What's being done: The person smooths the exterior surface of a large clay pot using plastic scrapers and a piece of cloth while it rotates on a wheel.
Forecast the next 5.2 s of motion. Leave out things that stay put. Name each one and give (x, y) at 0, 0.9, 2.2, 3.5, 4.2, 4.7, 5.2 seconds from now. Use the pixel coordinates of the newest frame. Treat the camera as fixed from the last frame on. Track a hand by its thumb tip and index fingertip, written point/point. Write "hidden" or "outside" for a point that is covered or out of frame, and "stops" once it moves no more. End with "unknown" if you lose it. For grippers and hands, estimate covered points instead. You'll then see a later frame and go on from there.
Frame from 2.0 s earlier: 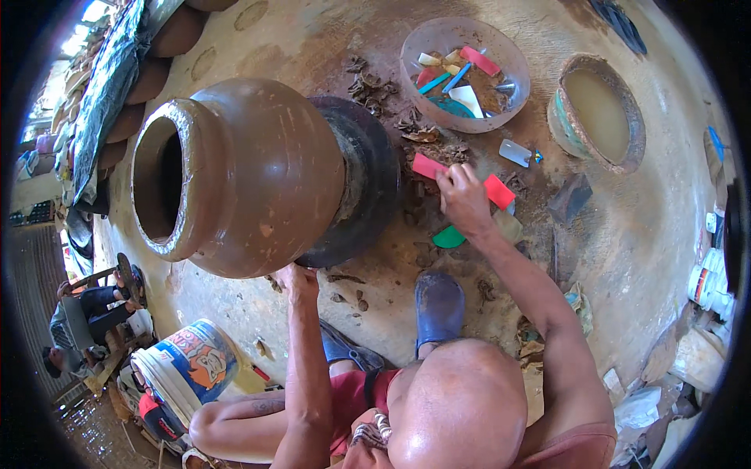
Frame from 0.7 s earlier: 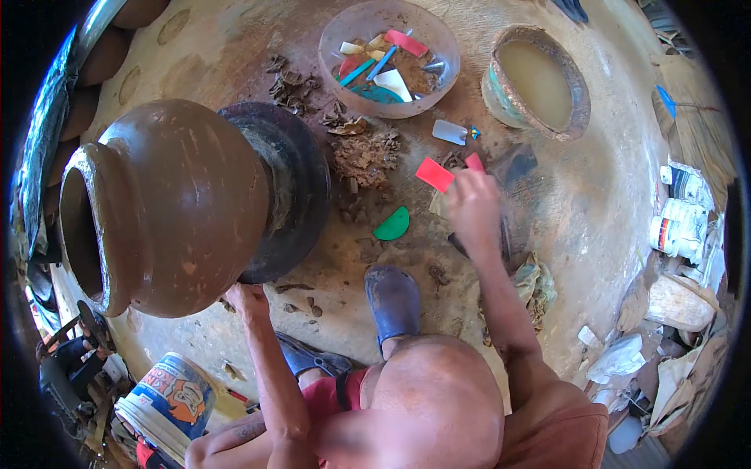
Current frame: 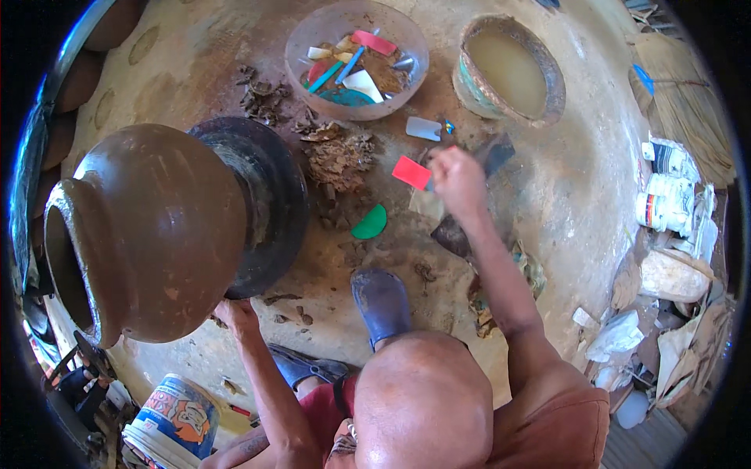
large brown clay pot: (147, 234) (147, 234) (147, 234) (155, 233) (161, 228) stops
black pottery wheel: (259, 209) (259, 209) (271, 195) (286, 212) (299, 215) (292, 216) (300, 221)
small pale blue plastic scraper: hidden (424, 183) (179, 82) (142, 171) (165, 164) (172, 165) (147, 176)
left hand: (205, 286)/(209, 272) (206, 284)/(210, 272) (172, 274)/(175, 265) (240, 279)/(250, 270) (256, 274)/(275, 263) (250, 274)/(267, 262) (237, 278)/(243, 266)
right hand: (433, 169)/(432, 162) (428, 190)/(431, 178) (206, 62)/(190, 57) (169, 151)/(146, 154) (194, 146)/(164, 152) (204, 154)/(174, 154) (201, 158)/(139, 176)

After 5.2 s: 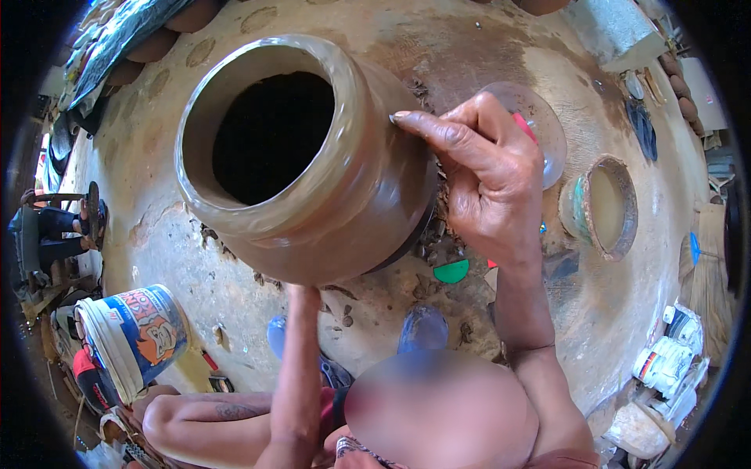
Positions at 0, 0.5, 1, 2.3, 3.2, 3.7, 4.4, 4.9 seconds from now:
large brown clay pot: (303, 159) (304, 155) (298, 154) (284, 149) (304, 148) (300, 150) (291, 151) (293, 151)
black pottery wheel: (413, 237) (407, 243) (411, 238) (390, 244) (403, 242) (402, 244) (391, 244) (389, 248)
small pale blue plastic scraper: (398, 118) (392, 116) (380, 117) (360, 136) (389, 129) (380, 135) (363, 148) (374, 162)
left hand: (304, 248)/(311, 241) (291, 241)/(300, 237) (293, 247)/(302, 241) (285, 242)/(280, 232) (329, 254)/(355, 255) (344, 256)/(365, 260) (306, 251)/(317, 248) (310, 247)/(316, 242)
right hand: (448, 148)/(407, 115) (459, 148)/(398, 113) (453, 150)/(391, 115) (427, 159)/(379, 134) (434, 149)/(395, 127) (442, 162)/(391, 135) (429, 178)/(377, 150) (432, 185)/(398, 160)

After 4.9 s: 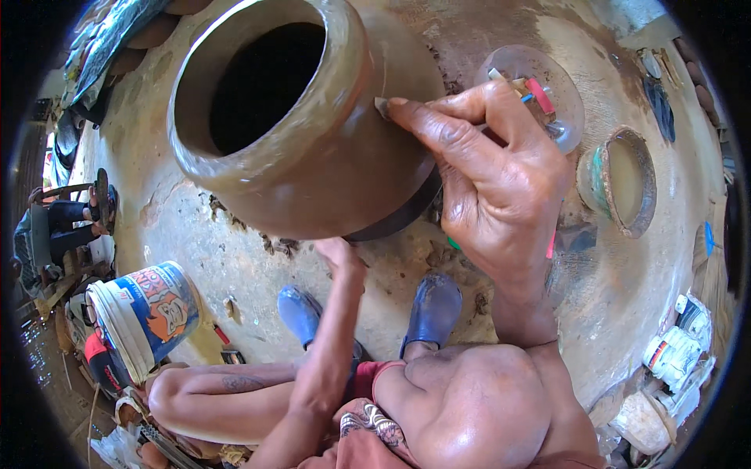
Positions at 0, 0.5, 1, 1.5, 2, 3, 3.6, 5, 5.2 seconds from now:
small pale blue plastic scraper: (383, 107) (369, 111) (388, 110) (393, 114) (389, 120) (412, 107) (370, 119) (424, 123) (425, 126)
left hand: (324, 213)/(330, 208) (318, 213)/(331, 209) (313, 209)/(318, 204) (308, 206)/(314, 202) (301, 207)/(311, 203) (313, 213)/(325, 213) (294, 189)/(292, 180) (314, 211)/(333, 208) (313, 207)/(321, 203)
right hand: (447, 133)/(408, 101) (430, 132)/(404, 106) (437, 136)/(413, 113) (438, 139)/(418, 114) (436, 140)/(420, 119) (443, 137)/(433, 108) (425, 144)/(387, 121) (449, 144)/(443, 121) (453, 145)/(442, 124)

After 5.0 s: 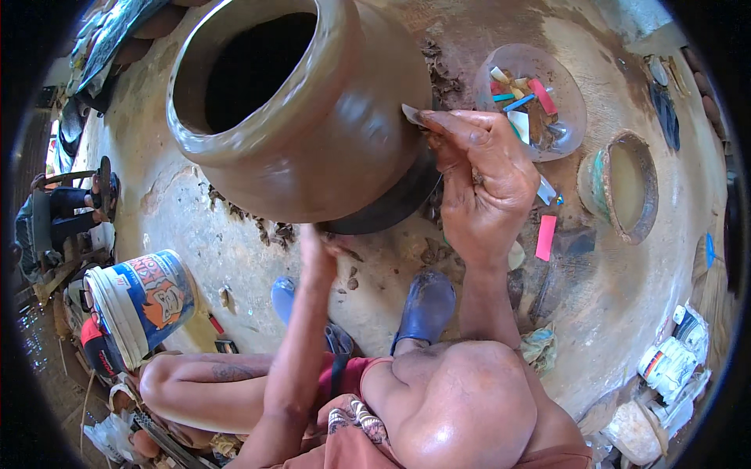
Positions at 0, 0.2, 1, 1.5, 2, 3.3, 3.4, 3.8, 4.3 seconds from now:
large brown clay pot: (299, 108) (296, 106) (275, 104) (274, 108) (283, 109) (273, 113) (267, 110) (275, 114) (269, 114)
black pottery wheel: (393, 203) (392, 200) (371, 199) (366, 197) (377, 199) (388, 148) (380, 162) (379, 186) (371, 195)
small pale blue plastic scraper: (412, 115) (413, 118) (403, 136) (395, 142) (416, 149) (408, 170) (451, 107) (405, 121) (393, 120)
left hand: (307, 204)/(326, 202) (306, 200)/(314, 196) (288, 196)/(304, 190) (288, 199)/(312, 195) (311, 194)/(325, 190) (286, 180)/(284, 172) (281, 182)/(280, 175) (281, 185)/(278, 180) (275, 184)/(273, 180)
right hand: (438, 137)/(431, 113) (442, 139)/(430, 116) (426, 155)/(423, 139) (420, 161)/(415, 142) (429, 169)/(430, 151) (434, 187)/(430, 171) (459, 144)/(460, 125) (440, 131)/(431, 116) (431, 134)/(425, 115)

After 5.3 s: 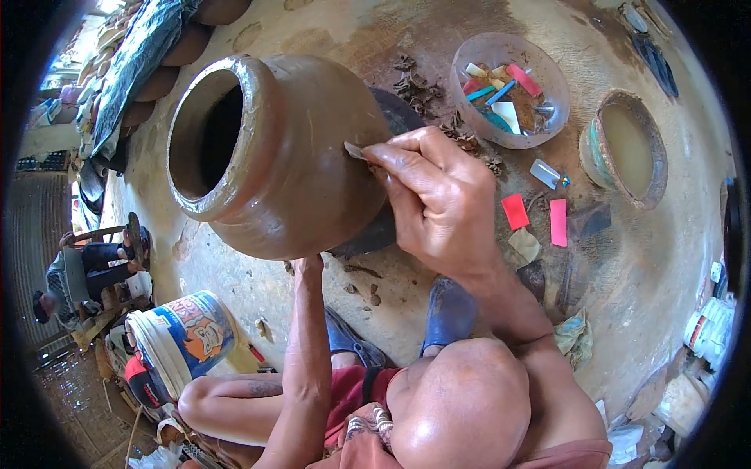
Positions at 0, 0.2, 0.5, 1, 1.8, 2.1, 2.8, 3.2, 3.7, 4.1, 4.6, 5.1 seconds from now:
large brown clay pot: (279, 156) (278, 155) (279, 155) (257, 158) (254, 159) (268, 155) (246, 156) (259, 152) (246, 151) (266, 157) (262, 152) (257, 156)
black pottery wheel: (381, 217) (395, 195) (391, 205) (369, 191) (367, 188) (380, 192) (355, 193) (368, 195) (360, 168) (382, 166) (378, 162) (376, 162)
small pale blue plastic scraper: (354, 151) (371, 84) (357, 130) (383, 140) (373, 114) (387, 150) (358, 168) (375, 168) (359, 172) (380, 178) (380, 172) (374, 177)
left hand: (302, 220)/(297, 212) (301, 221)/(294, 213) (301, 223)/(298, 219) (294, 224)/(299, 219) (303, 231)/(313, 228) (345, 236)/(364, 233) (289, 224)/(302, 218) (279, 229)/(294, 223) (283, 228)/(300, 224) (300, 234)/(317, 230) (291, 224)/(313, 218) (300, 223)/(318, 215)
right hand: (398, 162)/(383, 145) (400, 106)/(388, 87) (393, 140)/(375, 123) (410, 159)/(404, 145) (403, 129)/(396, 114) (410, 162)/(402, 147) (392, 182)/(381, 166) (384, 184)/(375, 167) (390, 190)/(379, 174) (396, 195)/(383, 178) (400, 190)/(389, 173) (396, 194)/(385, 180)

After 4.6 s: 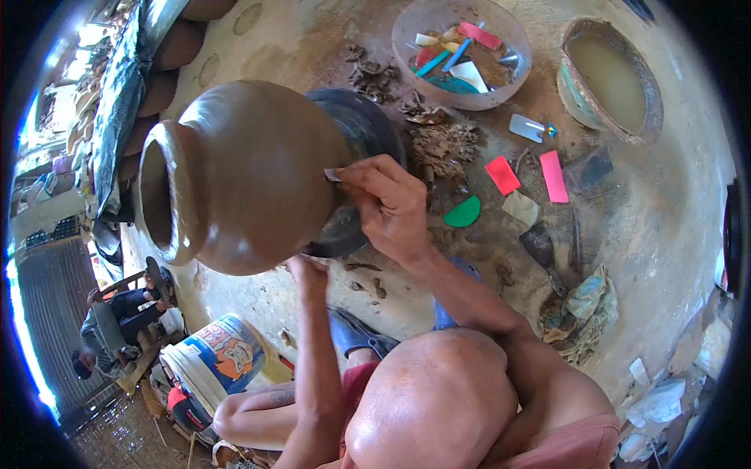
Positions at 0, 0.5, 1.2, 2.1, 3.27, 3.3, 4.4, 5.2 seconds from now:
large brown clay pot: (244, 178) (241, 183) (242, 181) (245, 186) (225, 181) (205, 189) (244, 178) (240, 185)
black pottery wheel: (357, 158) (354, 159) (355, 160) (361, 163) (341, 163) (321, 165) (360, 161) (356, 176)
small pale blue plastic scraper: (332, 175) (330, 181) (333, 181) (344, 180) (315, 185) (293, 190) (314, 194) (382, 149)
left hand: (286, 237)/(308, 226) (294, 234)/(311, 223) (331, 239)/(349, 230) (324, 244)/(342, 235) (291, 238)/(308, 229) (287, 239)/(302, 231) (338, 238)/(350, 221) (292, 233)/(296, 230)
right hand: (359, 186)/(338, 174) (358, 190)/(340, 181) (363, 192)/(344, 181) (365, 193)/(349, 182) (357, 191)/(339, 181) (352, 192)/(333, 182) (333, 202)/(322, 191) (408, 164)/(394, 146)

